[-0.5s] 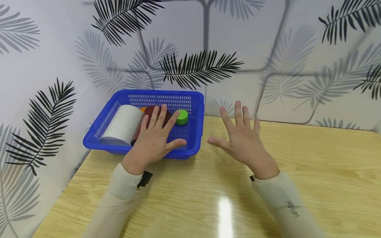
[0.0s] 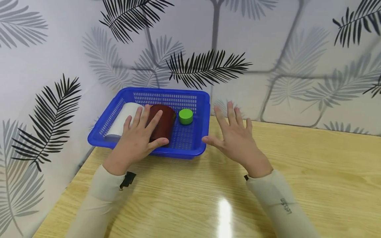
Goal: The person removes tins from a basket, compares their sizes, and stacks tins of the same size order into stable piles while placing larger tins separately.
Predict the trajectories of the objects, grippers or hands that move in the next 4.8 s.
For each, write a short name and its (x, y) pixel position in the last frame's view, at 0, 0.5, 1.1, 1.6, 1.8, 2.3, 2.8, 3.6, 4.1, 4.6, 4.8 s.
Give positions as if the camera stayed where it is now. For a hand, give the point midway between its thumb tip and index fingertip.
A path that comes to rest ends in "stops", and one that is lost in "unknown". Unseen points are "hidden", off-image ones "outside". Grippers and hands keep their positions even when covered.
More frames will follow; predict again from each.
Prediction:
small green tin: (186, 116) (186, 116) (186, 116) (186, 116) (186, 116) (186, 116) (183, 117) (180, 117) (174, 120) (168, 111) (173, 110)
left hand: (167, 125) (149, 122) (127, 121) (122, 122) (120, 124) stops
right hand: (209, 122) (201, 118) (191, 105) (178, 90) (176, 90) (177, 99) (184, 114) (182, 118) (178, 119) (169, 109) (174, 109)

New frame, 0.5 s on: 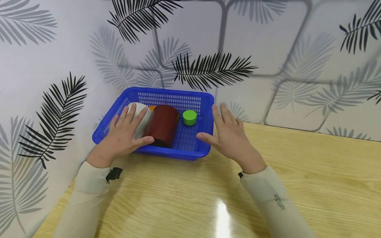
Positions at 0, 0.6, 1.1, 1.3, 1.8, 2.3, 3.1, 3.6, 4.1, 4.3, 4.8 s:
small green tin: (190, 118) (190, 118) (190, 118) (190, 118) (190, 118) (187, 118) (185, 118) (179, 121) (174, 112) (180, 111) (202, 112)
left hand: (154, 123) (132, 120) (126, 122) (124, 124) stops
right hand: (206, 119) (196, 107) (183, 91) (181, 91) (182, 100) (188, 115) (186, 119) (182, 120) (175, 110) (180, 110) (200, 110)

